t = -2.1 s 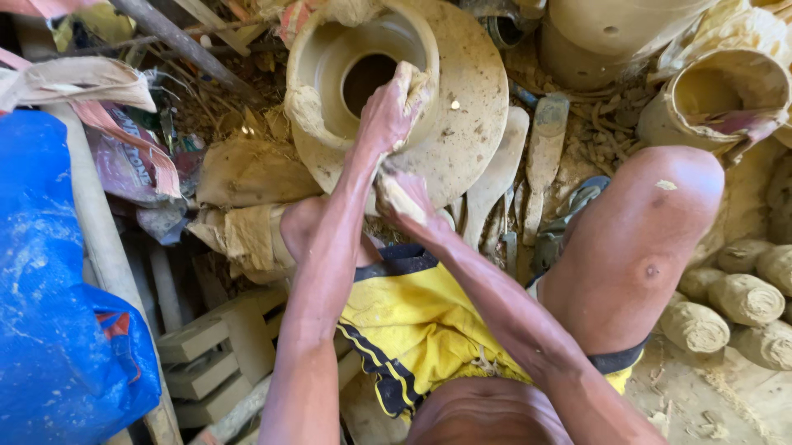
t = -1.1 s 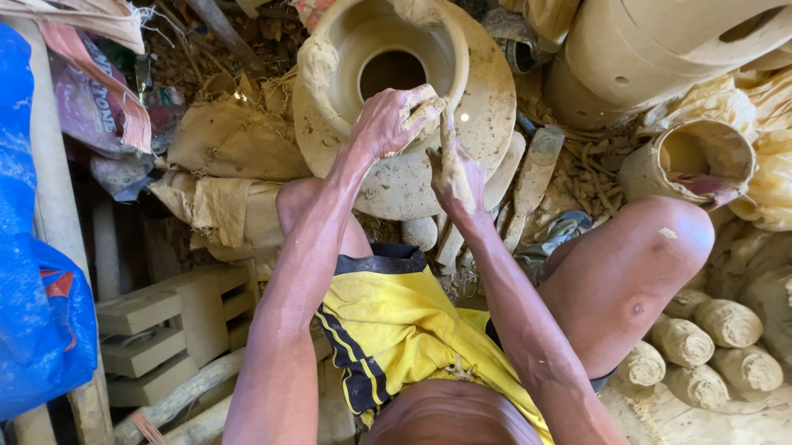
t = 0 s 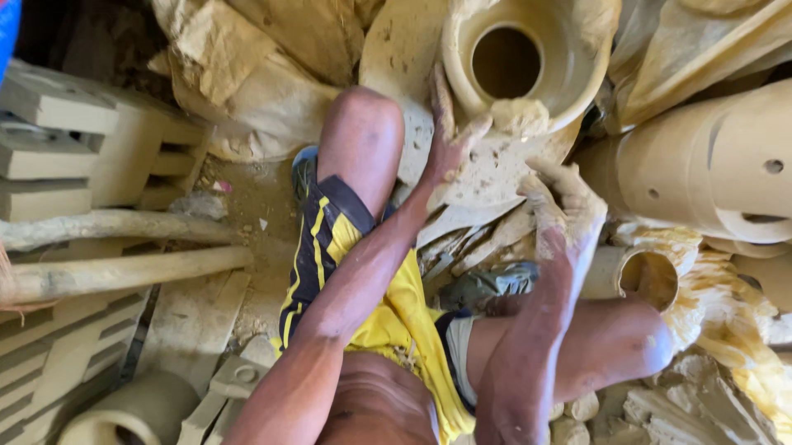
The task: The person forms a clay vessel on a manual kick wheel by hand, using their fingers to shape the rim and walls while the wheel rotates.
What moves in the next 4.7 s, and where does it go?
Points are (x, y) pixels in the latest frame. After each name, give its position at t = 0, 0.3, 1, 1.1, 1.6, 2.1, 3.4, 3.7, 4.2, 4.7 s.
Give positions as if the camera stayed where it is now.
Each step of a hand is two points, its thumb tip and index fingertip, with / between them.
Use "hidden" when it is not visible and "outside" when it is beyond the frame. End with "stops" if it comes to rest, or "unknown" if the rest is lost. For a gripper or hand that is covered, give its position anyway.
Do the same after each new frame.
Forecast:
wet clay vessel with three rim lugs: (520, 56) (519, 99) (541, 67) (538, 56) (536, 50) (531, 47) (520, 43) (524, 45) (522, 50) (520, 54)
left hand: (490, 117)/(434, 65) (488, 128)/(448, 88) (518, 96)/(456, 56) (519, 93)/(452, 52) (511, 87)/(448, 63) (491, 71)/(439, 45) (479, 60)/(441, 30) (481, 66)/(444, 35) (479, 71)/(443, 41) (479, 73)/(442, 44)
right hand: (525, 175)/(530, 161) (448, 243)/(440, 210) (508, 227)/(515, 214) (526, 234)/(520, 221) (582, 123)/(585, 108) (497, 88)/(496, 104) (500, 73)/(492, 89) (507, 86)/(513, 109) (494, 121)/(514, 85) (516, 151)/(546, 74)

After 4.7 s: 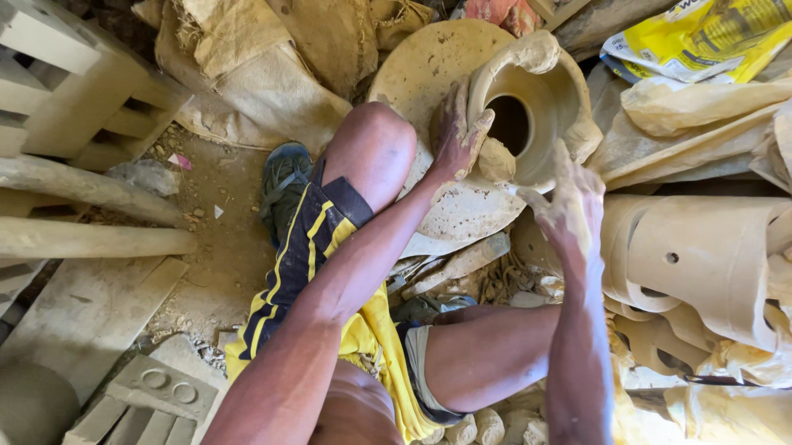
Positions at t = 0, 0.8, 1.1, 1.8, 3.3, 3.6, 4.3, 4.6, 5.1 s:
wet clay vessel with three rim lugs: (522, 111) (526, 110) (513, 105) (516, 107) (503, 102) (503, 102) (503, 102) (510, 100) (504, 97)
round clay-covered potter's wheel: (476, 132) (476, 132) (476, 132) (476, 132) (471, 135) (462, 117) stops
left hand: (490, 116)/(461, 80) (485, 140)/(459, 104) (486, 152)/(450, 109) (482, 137)/(454, 99) (375, 162)/(362, 151) (362, 157)/(355, 148) (361, 156)/(362, 154) (362, 153)/(361, 152) (375, 161)/(373, 152)
right hand: (517, 189)/(562, 134) (498, 153)/(554, 155) (506, 144)/(549, 153) (527, 138)/(546, 130) unknown

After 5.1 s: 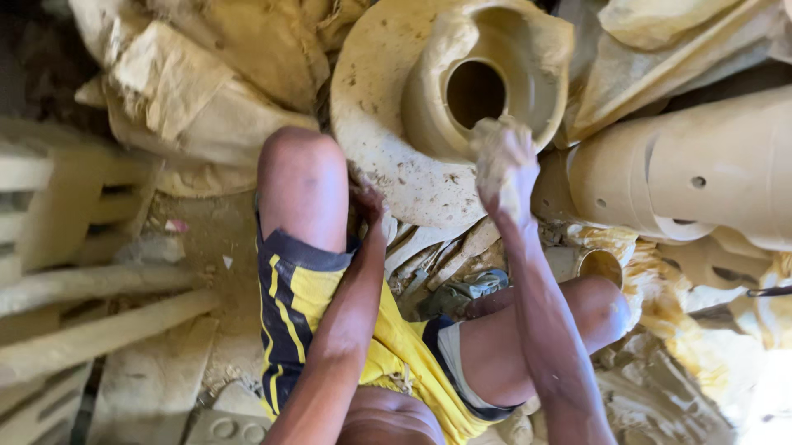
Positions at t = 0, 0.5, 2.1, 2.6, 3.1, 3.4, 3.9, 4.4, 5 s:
wet clay vessel with three rim lugs: (486, 84) (486, 84) (486, 80) (490, 81) (490, 86) (496, 84) (490, 106) (490, 106) (505, 102)
round clay-covered potter's wheel: (443, 111) (443, 111) (443, 111) (443, 111) (443, 111) (443, 111) (448, 127) stops
left hand: (371, 176)/(367, 167) (368, 179)/(366, 172) (369, 177)/(368, 177) (345, 238)/(347, 228) (375, 181)/(375, 172) (375, 181)/(375, 170) (364, 171)/(352, 161) (361, 166)/(343, 155) (357, 162)/(332, 153)
right hand: (495, 139)/(490, 136) (492, 141)/(485, 138) (479, 132)/(497, 140) (490, 133)/(488, 142) (461, 169)/(473, 138) (511, 134)/(505, 130) (486, 199)/(508, 159) (482, 197)/(510, 158) (450, 197)/(526, 150)

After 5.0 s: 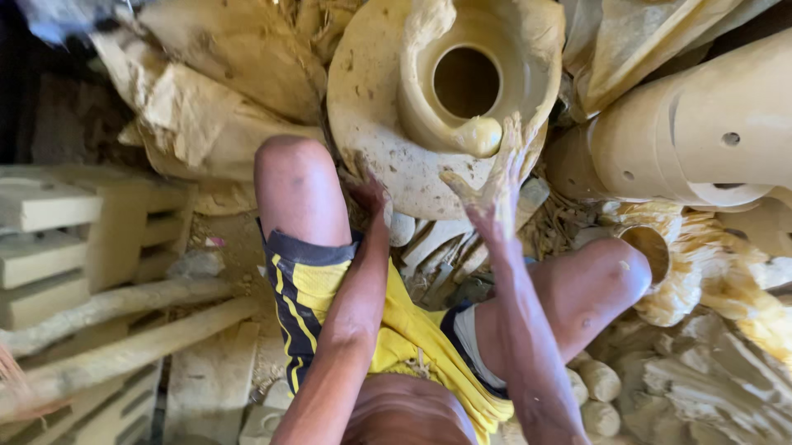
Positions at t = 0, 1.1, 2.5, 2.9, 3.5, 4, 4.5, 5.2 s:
wet clay vessel with three rim lugs: (478, 74) (478, 72) (472, 64) (471, 58) (437, 47) (462, 49) (461, 50) (458, 60)
round clay-covered potter's wheel: (438, 106) (447, 106) (444, 100) (471, 94) (485, 102) (492, 103) (470, 96) (423, 104)
left hand: (365, 159)/(339, 154) (378, 165)/(340, 165) (380, 161)/(336, 161) (379, 160)/(334, 152) (383, 156)/(342, 138) (382, 157)/(345, 138) (371, 156)/(335, 142) (366, 154)/(345, 146)
right hand: (436, 179)/(508, 119) (500, 110)/(524, 102) (560, 119)/(546, 98) (563, 74)/(566, 70) (487, 76)/(521, 49) (542, 81)/(534, 70) (505, 123)/(531, 107) (529, 105)/(528, 87)

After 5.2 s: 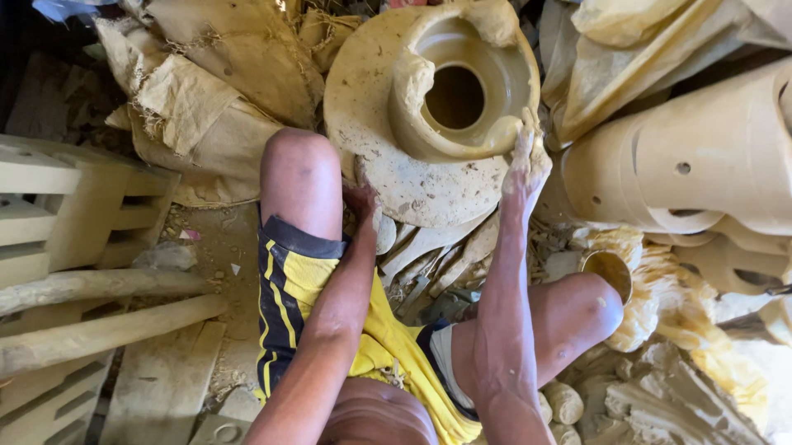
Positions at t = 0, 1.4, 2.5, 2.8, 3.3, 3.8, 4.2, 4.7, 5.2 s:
round clay-covered potter's wheel: (432, 117) (426, 108) (427, 120) (419, 117) (411, 116) (420, 119) (414, 120) (420, 120) (421, 118)
left hand: (366, 166)/(346, 157) (380, 164)/(351, 148) (376, 165)/(350, 153) (365, 155)/(339, 143) (376, 157)/(353, 144) (382, 161)/(362, 148) (349, 145)/(328, 138) (374, 169)/(363, 170) (376, 169)/(364, 171)
right hand: (525, 128)/(524, 113) (505, 116)/(539, 87) (461, 125)/(473, 116) (453, 151)/(472, 124) (433, 130)/(446, 112) (422, 140)/(454, 111) (449, 171)/(479, 141) (443, 164)/(477, 126) (459, 165)/(464, 144)

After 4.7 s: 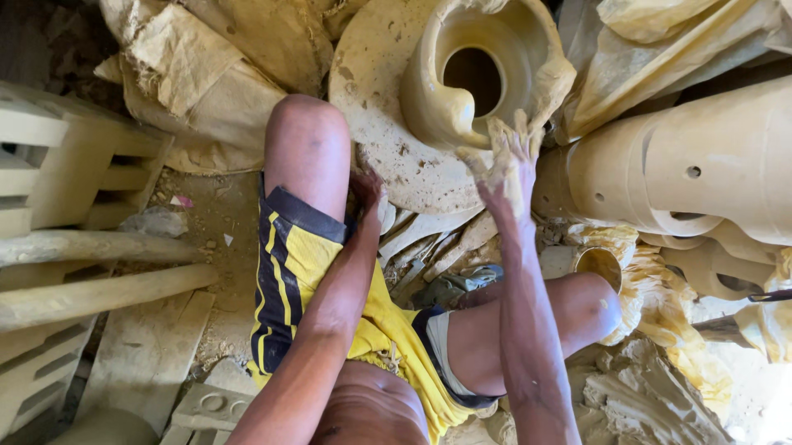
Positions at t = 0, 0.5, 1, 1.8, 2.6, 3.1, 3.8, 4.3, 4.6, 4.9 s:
wet clay vessel with three rim lugs: (484, 74) (485, 73) (481, 68) (479, 71) (463, 67) (457, 70) (456, 64) (460, 69) (469, 78) (459, 89)
round clay-covered potter's wheel: (439, 101) (438, 99) (435, 97) (428, 95) (410, 91) (391, 90) (389, 97) stops
left hand: (378, 149)/(365, 149) (380, 149)/(367, 150) (361, 134)/(346, 134) (367, 146)/(358, 152) (369, 169)/(368, 163) (370, 169)/(368, 171) (373, 168)/(370, 170) (375, 169)/(371, 170) (379, 169)/(374, 169) (383, 169)/(378, 169)
right hand: (459, 150)/(498, 114) (474, 153)/(482, 131) (492, 156)/(497, 126) (505, 105)/(505, 99) (471, 112)/(492, 128) (489, 122)/(503, 122) (485, 119)/(497, 116) (502, 116)/(512, 110) (484, 123)/(495, 111) (479, 123)/(475, 111)

